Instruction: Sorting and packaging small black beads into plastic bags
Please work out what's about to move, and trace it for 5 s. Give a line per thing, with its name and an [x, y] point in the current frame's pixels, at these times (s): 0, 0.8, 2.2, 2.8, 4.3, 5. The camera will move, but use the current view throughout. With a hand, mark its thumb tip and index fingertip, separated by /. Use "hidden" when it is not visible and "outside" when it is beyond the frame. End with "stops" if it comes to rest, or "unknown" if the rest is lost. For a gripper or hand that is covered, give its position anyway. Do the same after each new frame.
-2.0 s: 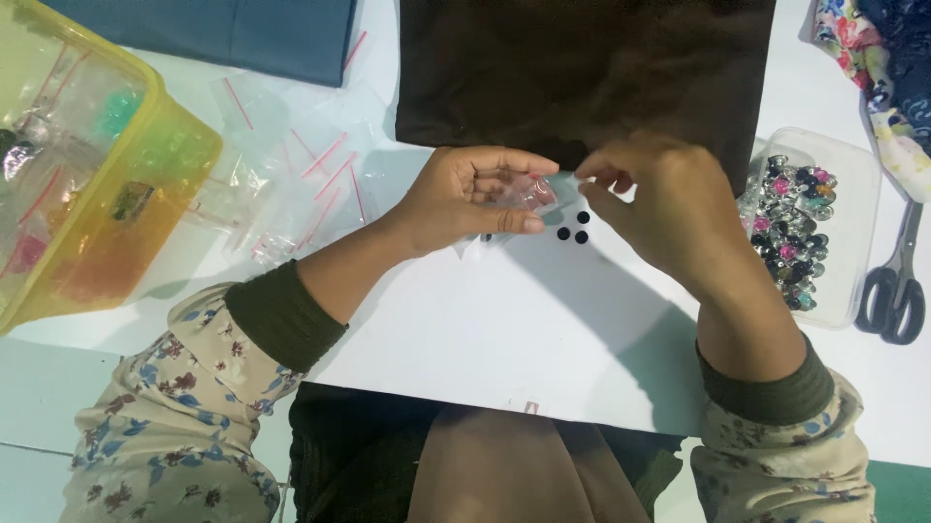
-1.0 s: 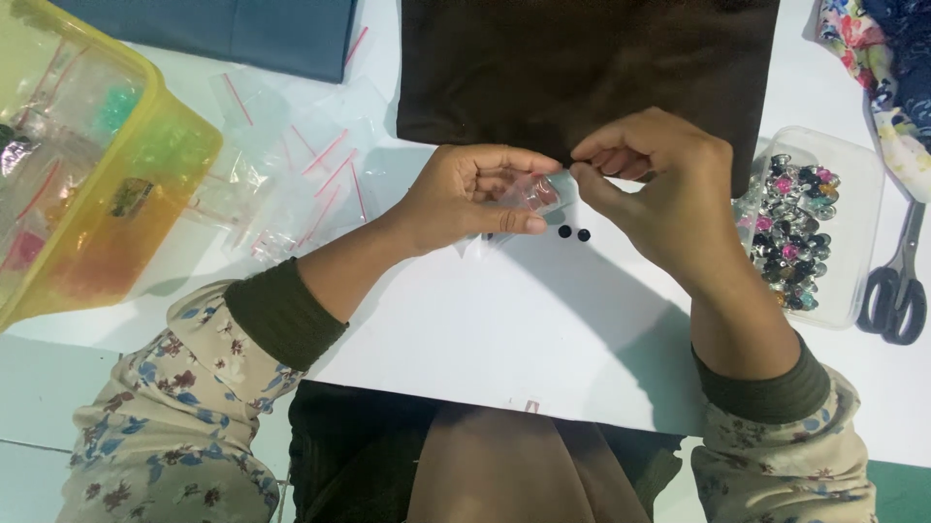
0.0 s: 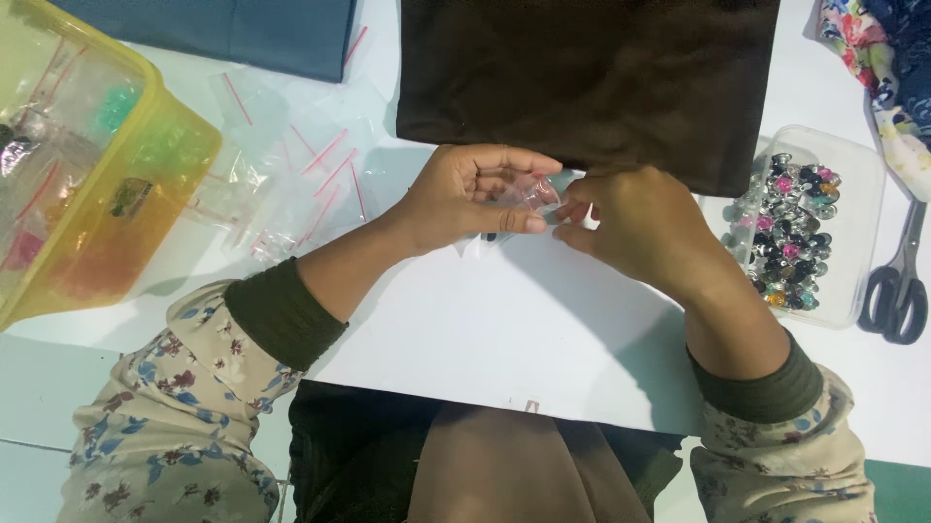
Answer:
small clear zip bag with black beads: [524, 199] [525, 200] [521, 197] [521, 200] [539, 205] [500, 222]
black bead: [566, 200] [568, 172] hidden hidden hidden hidden
black bead: [582, 234] [582, 234] [585, 231] [570, 158] hidden hidden
left hand: [543, 231]/[554, 166] [543, 229]/[552, 167] [544, 221]/[554, 168] [540, 218]/[555, 167] [533, 210]/[557, 178] [518, 174]/[533, 189]
right hand: [572, 230]/[573, 220] [577, 182]/[569, 168] [591, 244]/[586, 230] [562, 170]/[575, 151] [563, 163]/[558, 163] [533, 179]/[546, 161]

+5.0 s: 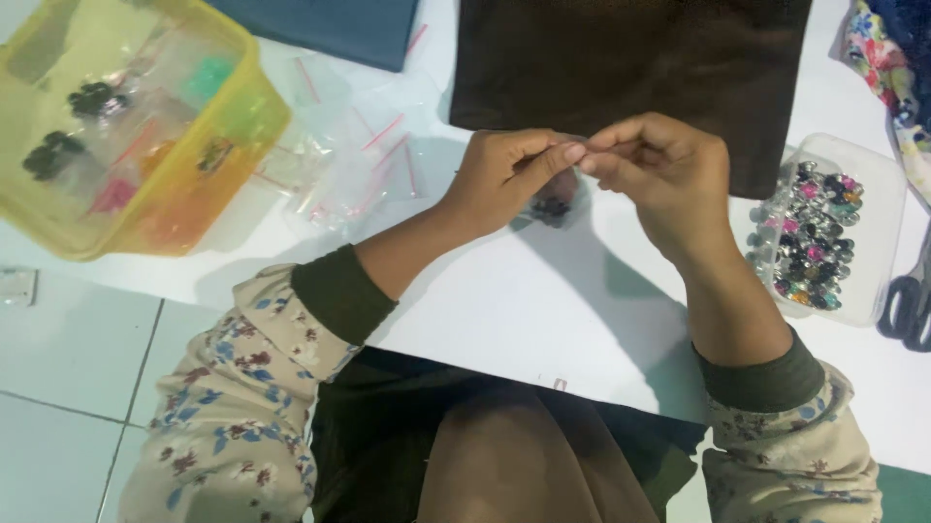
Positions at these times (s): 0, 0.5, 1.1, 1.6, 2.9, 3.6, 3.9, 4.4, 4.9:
small clear zip bag with black beads: [554, 190] [491, 188] [77, 125] [108, 70] [180, 68] stops
left hand: [575, 146]/[585, 164] [513, 227]/[506, 198] [99, 106]/[108, 89] [43, 73]/[84, 74] [767, 191]/[785, 173] [771, 239]/[778, 228] [780, 229]/[791, 222] [803, 228]/[828, 210] [795, 216]/[799, 218]
right hand: [582, 158]/[594, 143] [527, 139]/[529, 135] [138, 116]/[129, 135] [196, 86]/[160, 83] [810, 191]/[800, 183] [812, 258]/[811, 242] [810, 248]/[809, 234] [843, 232]/[850, 208] [846, 231]/[853, 206]

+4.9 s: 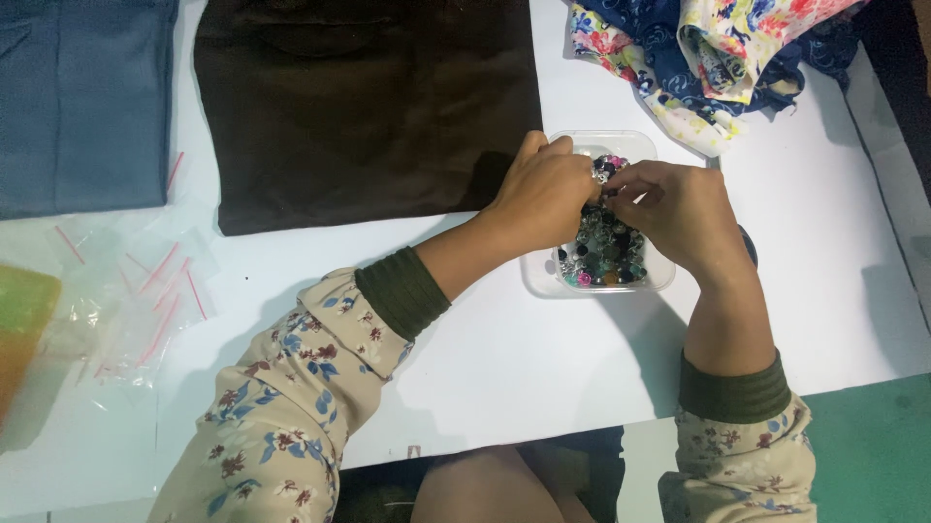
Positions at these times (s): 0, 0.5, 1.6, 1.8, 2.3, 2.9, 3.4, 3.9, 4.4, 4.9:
left hand: [577, 207]/[581, 208] [588, 213]/[583, 205] [382, 252]/[371, 241] [374, 253]/[368, 238] [371, 253]/[367, 234] [441, 253]/[451, 256] [584, 170]/[596, 170] [590, 160]/[598, 177] [581, 163]/[592, 180] [564, 153]/[563, 149]
right hand: [614, 209]/[610, 186] [616, 209]/[613, 187] [394, 249]/[403, 238] [384, 251]/[394, 234] [394, 247]/[390, 234] [596, 145]/[591, 127] [629, 171]/[615, 156] [630, 172]/[620, 161] [633, 179]/[624, 173] [601, 151]/[612, 140]

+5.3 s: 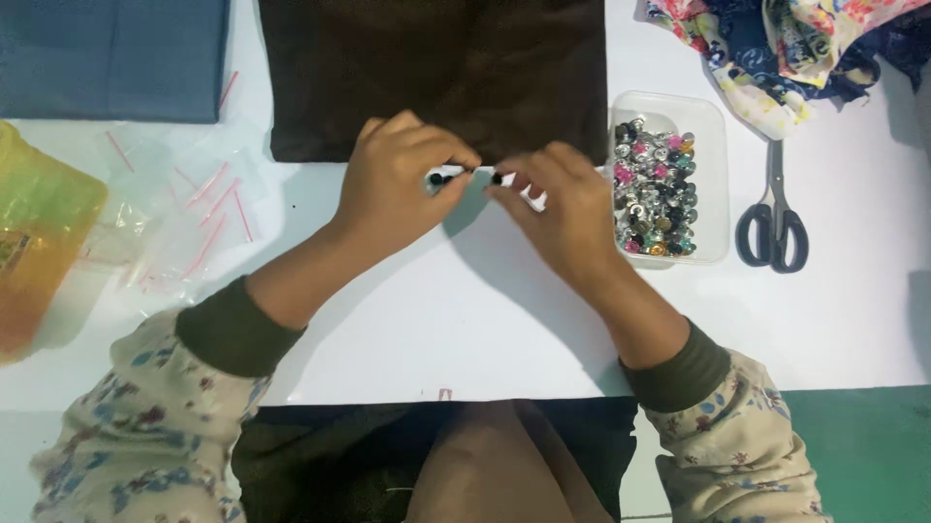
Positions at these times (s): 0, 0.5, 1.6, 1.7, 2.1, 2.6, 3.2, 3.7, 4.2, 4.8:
black bead: [470, 169] [447, 179] [433, 188] stops
black bead: [496, 179] [453, 192] stops
left hand: [462, 180]/[468, 169] [427, 203]/[429, 179] [431, 196]/[432, 176] [446, 191]/[450, 172] [608, 151]/[622, 150] [623, 127]/[635, 135] [624, 124]/[636, 134] [638, 120]/[639, 130] [615, 127]/[630, 142] [592, 108]/[598, 107]
right hand: [491, 184]/[500, 171] [449, 196]/[455, 184] [474, 190]/[473, 186] [488, 181]/[489, 173] [693, 119]/[675, 97] [673, 145]/[671, 153] [687, 138]/[654, 122] [666, 138]/[663, 144] [666, 152]/[673, 159] [660, 119]/[665, 96]

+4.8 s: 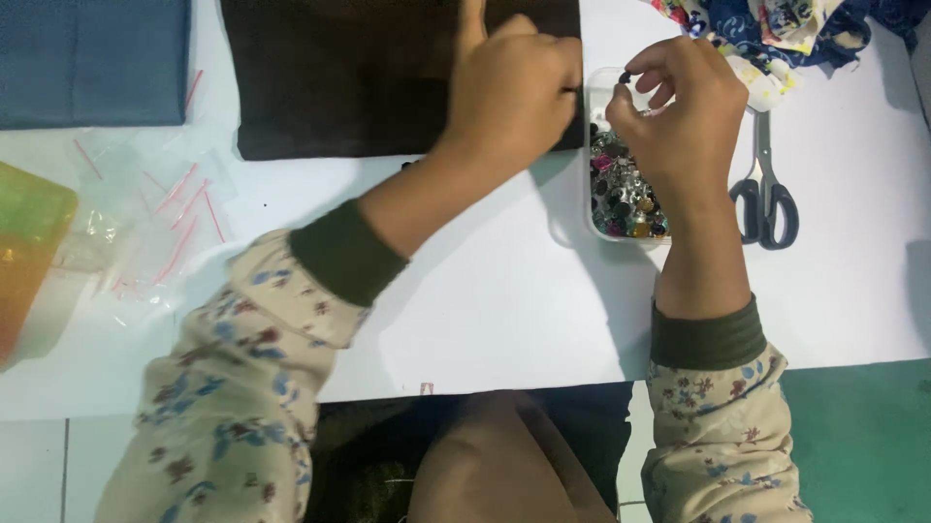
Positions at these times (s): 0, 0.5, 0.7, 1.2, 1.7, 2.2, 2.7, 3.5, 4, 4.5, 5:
black bead: [569, 90] [404, 200] [407, 204] [406, 198] stops
black bead: [626, 78] [441, 195] [433, 195] [426, 193] stops
left hand: [560, 89]/[565, 88] [397, 208]/[399, 196] [401, 213]/[401, 202] [397, 206]/[393, 196] [416, 194]/[411, 188] [582, 194]/[590, 200] [598, 191]/[598, 185] [591, 171]/[605, 171] [597, 169]/[607, 170] [618, 159]/[626, 163] [592, 177]/[602, 182]
right hand: [631, 97]/[633, 72] [444, 199]/[442, 190] [438, 198]/[435, 189] [435, 198]/[430, 191] [451, 183]/[444, 172] [676, 143]/[657, 146] [630, 203]/[618, 205] [637, 193]/[627, 194] [647, 195]/[626, 192] [634, 190]/[638, 181] [648, 192]/[622, 192]

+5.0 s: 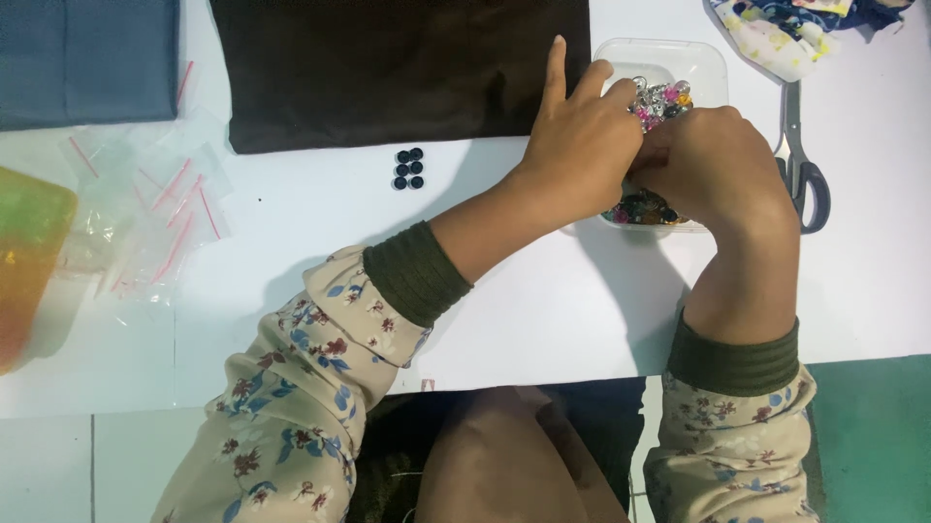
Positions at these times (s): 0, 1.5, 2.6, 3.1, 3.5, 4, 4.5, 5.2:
small clear zip bag: hidden hidden hidden [123, 267] [139, 273] [109, 246] [279, 169] [280, 208]
black bead: hidden [439, 219] [407, 201] stops
left hand: [596, 162]/[607, 166] [406, 201]/[389, 208] [369, 204]/[356, 207] [159, 278]/[125, 245] [170, 272]/[141, 246] [142, 238]/[134, 241] [321, 172]/[316, 156] [345, 206]/[293, 203]
right hand: [657, 175]/[630, 176] [427, 222]/[428, 213] [381, 219]/[388, 218] [211, 262]/[189, 256] [176, 241]/[171, 238] [156, 224]/[145, 220] [319, 154]/[306, 126] [280, 222]/[284, 205]

